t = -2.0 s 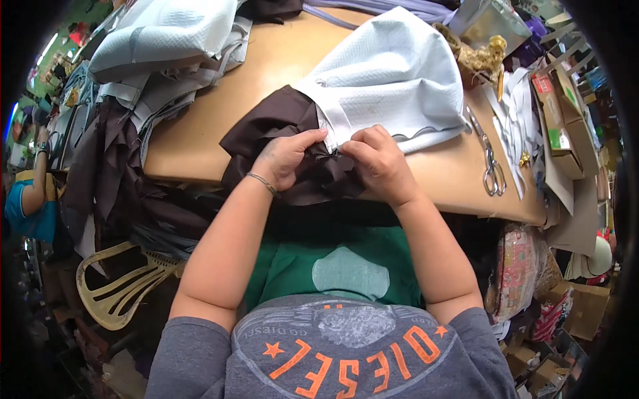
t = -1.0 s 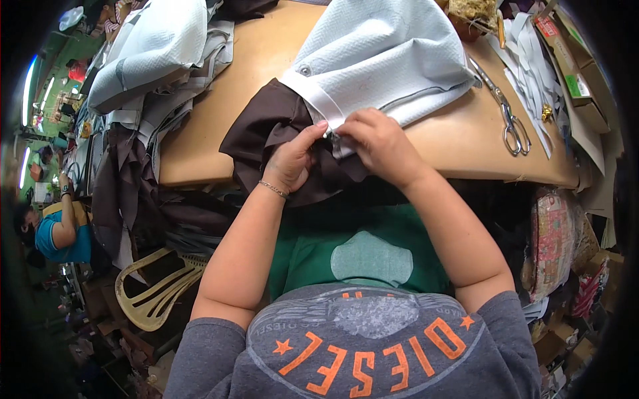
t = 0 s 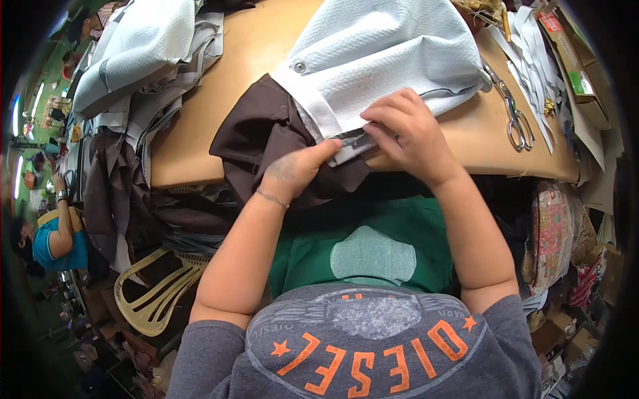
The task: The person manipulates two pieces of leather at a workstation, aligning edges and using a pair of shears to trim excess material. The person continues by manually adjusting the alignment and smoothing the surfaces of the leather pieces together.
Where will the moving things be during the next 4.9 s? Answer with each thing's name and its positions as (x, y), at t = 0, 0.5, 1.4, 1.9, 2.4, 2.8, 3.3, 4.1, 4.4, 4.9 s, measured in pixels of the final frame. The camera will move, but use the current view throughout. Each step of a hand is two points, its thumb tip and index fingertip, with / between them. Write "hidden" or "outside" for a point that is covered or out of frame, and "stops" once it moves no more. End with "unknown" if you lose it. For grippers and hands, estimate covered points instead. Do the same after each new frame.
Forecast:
white leather bag with brown lining: (357, 74) (355, 75) (365, 78) (364, 78) (366, 74) (369, 80) (369, 79) (364, 78) stops
left hand: (340, 147)/(346, 145) (344, 136)/(354, 136) (326, 135)/(323, 130) (332, 154)/(319, 129) (338, 156)/(324, 144) (348, 123)/(354, 112) (364, 123)/(361, 121) (336, 123)/(350, 130) (324, 132)/(341, 118) (320, 140)/(348, 127)
right hand: (371, 131)/(369, 124) (357, 124)/(361, 119) (367, 151)/(358, 137) (362, 155)/(349, 135) (365, 159)/(358, 138) (434, 108)/(435, 104) (423, 110)/(427, 107) (373, 144)/(367, 133) (370, 145)/(364, 128) (368, 150)/(365, 128)

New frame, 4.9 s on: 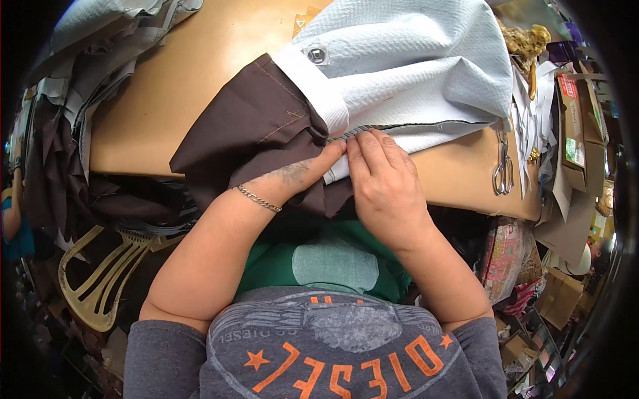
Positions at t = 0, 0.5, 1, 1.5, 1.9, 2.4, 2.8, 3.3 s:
white leather bag with brown lining: (371, 88) (372, 89) (374, 86) (388, 72) (409, 73) (424, 73) (385, 95) (363, 111)
left hand: (296, 139)/(333, 130) (293, 140)/(325, 134) (324, 125)/(329, 127) (396, 121)/(388, 123) (438, 115)/(421, 129) (445, 123)/(435, 124) (413, 173)/(388, 159) (370, 215)/(355, 197)
right hand: (357, 170)/(358, 144) (382, 159)/(388, 134) (433, 125)/(426, 116) (427, 106)/(426, 100) (431, 103)/(429, 100) (444, 92)/(434, 94) (439, 79)/(432, 88) (438, 74)/(432, 86)

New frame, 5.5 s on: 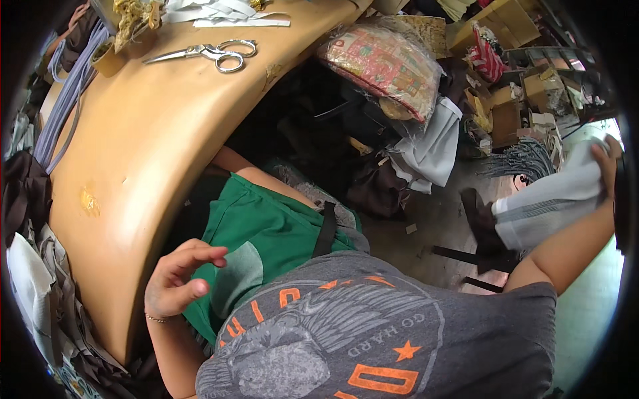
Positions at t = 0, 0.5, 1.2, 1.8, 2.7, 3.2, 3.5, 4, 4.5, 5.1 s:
white leather bag with brown lining: (539, 204) (439, 139) (494, 191) (470, 175) (439, 155) (445, 157) (442, 154) hidden hidden hidden
white leather bag with brown lining: (30, 284) (30, 284) (30, 284) (30, 284) (30, 284) (30, 284) (30, 284) (30, 284) hidden (144, 207)
left hand: (209, 290)/(223, 251) (215, 260)/(218, 239) (241, 209)/(240, 204) (401, 170)/(428, 115) (246, 122)/(248, 65) (264, 117)/(252, 64) (280, 124)/(270, 76) (47, 207)/(27, 224) unknown
right hand: (587, 133)/(593, 119) (442, 117)/(474, 122) (534, 149)/(535, 156) (423, 138)/(432, 133) (403, 135)/(412, 131) (410, 147)/(418, 143) (403, 164)/(410, 158) (235, 160)/(232, 157) (166, 183)/(165, 179) (197, 138)/(202, 131)

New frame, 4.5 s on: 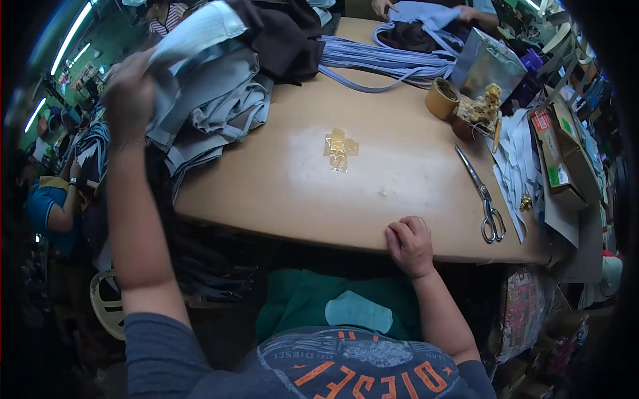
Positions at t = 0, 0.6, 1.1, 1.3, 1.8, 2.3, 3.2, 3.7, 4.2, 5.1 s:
white leather bag with brown lining: (200, 35) (361, 215) (369, 205) (360, 182) (366, 182) (358, 176) (360, 185) (348, 189) (339, 189) (342, 203)
left hand: (141, 73)/(152, 51) (286, 170)/(298, 167) (385, 252)/(398, 224) (392, 235)/(406, 200) (401, 247)/(407, 236) (395, 275)/(384, 270) (380, 259)/(375, 272) (347, 263)/(352, 250) (350, 250)/(345, 247) (354, 259)/(356, 250)
right hand: (392, 230)/(395, 228) (441, 246)/(442, 242) (408, 231)/(404, 237) (404, 222)/(405, 227) (402, 264)/(396, 257) (394, 253)/(394, 258) (401, 272)/(403, 266) (364, 264)/(366, 260) (355, 276)/(356, 273) (341, 277)/(340, 265)

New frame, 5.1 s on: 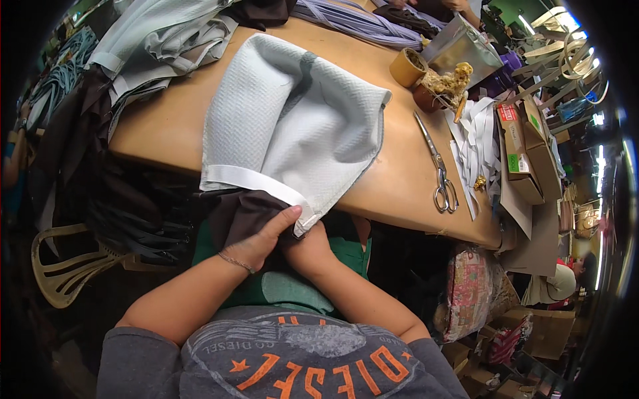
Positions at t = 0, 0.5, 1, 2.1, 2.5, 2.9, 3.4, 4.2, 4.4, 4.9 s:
white leather bag with brown lining: (285, 145) (289, 139) (295, 147) (313, 159) (308, 119) (287, 100) (336, 133) (319, 123) (322, 121) (327, 126)
left hand: (292, 205)/(295, 197) (269, 186)/(291, 183) (262, 196)/(307, 194) (316, 278)/(325, 243) (264, 138)/(287, 142) (189, 109)/(231, 105) (287, 134)/(299, 148) (289, 133)/(303, 143) (286, 134)/(301, 143) (291, 137)/(305, 147)
right hand: (277, 230)/(276, 217) (288, 224)/(285, 199) (280, 235)/(280, 203) (278, 218)/(279, 198) (303, 250)/(300, 210) (381, 115)/(375, 119) (421, 192)/(433, 184) (344, 165)/(352, 159) (326, 162)/(335, 160) (386, 247)/(401, 255)

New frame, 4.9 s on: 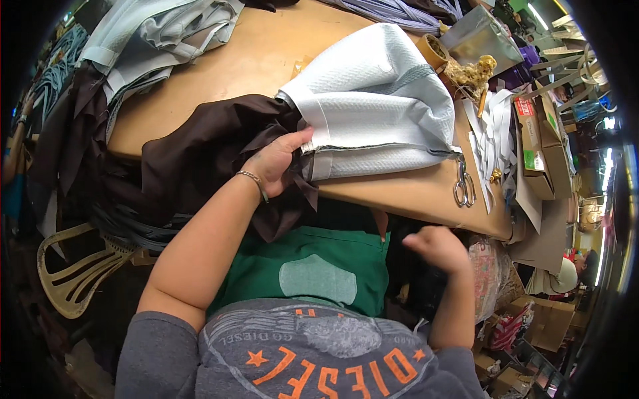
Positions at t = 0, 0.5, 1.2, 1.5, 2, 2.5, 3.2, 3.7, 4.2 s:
white leather bag with brown lining: (349, 115) (343, 111) (348, 119) (351, 117) (351, 115) (364, 116) (370, 114) stops
silver metal shears: (462, 178) (462, 178) (462, 178) (462, 178) (462, 178) (455, 209) (410, 212) (417, 210) (421, 212)
left hand: (311, 127)/(325, 137) (306, 131)/(326, 142) (321, 149)/(315, 161) (307, 128)/(323, 138) (298, 123)/(315, 134) (328, 132)/(343, 137) (341, 134)/(353, 137) stops
right hand: (407, 240)/(420, 248) (344, 160)/(347, 155) (355, 202)/(373, 206) (386, 183)/(404, 192) (443, 173)/(442, 176) (446, 245)/(450, 243) (393, 246)/(416, 243) (401, 238)/(414, 243) (414, 241)/(431, 244)

